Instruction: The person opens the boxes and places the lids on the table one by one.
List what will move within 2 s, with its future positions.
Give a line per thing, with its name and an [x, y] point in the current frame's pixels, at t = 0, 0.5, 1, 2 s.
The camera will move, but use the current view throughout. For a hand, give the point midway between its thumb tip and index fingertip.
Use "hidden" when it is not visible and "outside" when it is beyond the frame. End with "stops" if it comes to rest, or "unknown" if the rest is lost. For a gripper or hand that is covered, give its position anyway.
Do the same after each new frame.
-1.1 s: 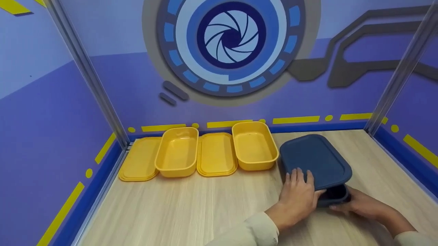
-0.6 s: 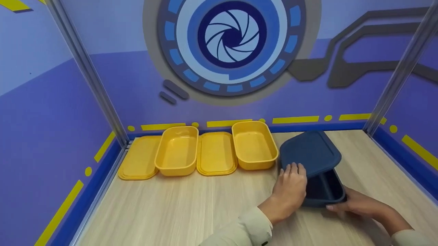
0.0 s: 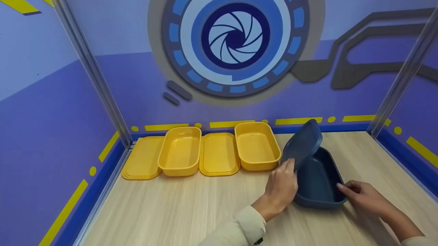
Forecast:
dark blue lid: [302, 145] [304, 143] [305, 147] [304, 167]
dark blue box: [320, 178] [328, 176] [344, 170] [350, 170]
left hand: [297, 167] [297, 166] [299, 168] [302, 181]
right hand: [340, 191] [355, 190] [375, 183] [382, 181]

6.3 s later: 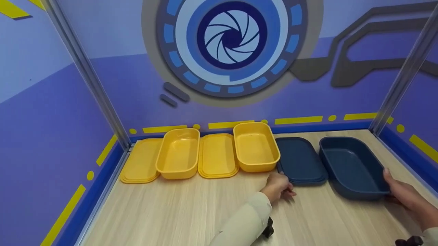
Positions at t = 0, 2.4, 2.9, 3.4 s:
left hand: [289, 181] [270, 199] [261, 199] unknown
right hand: [389, 179] [384, 188] [383, 184] unknown

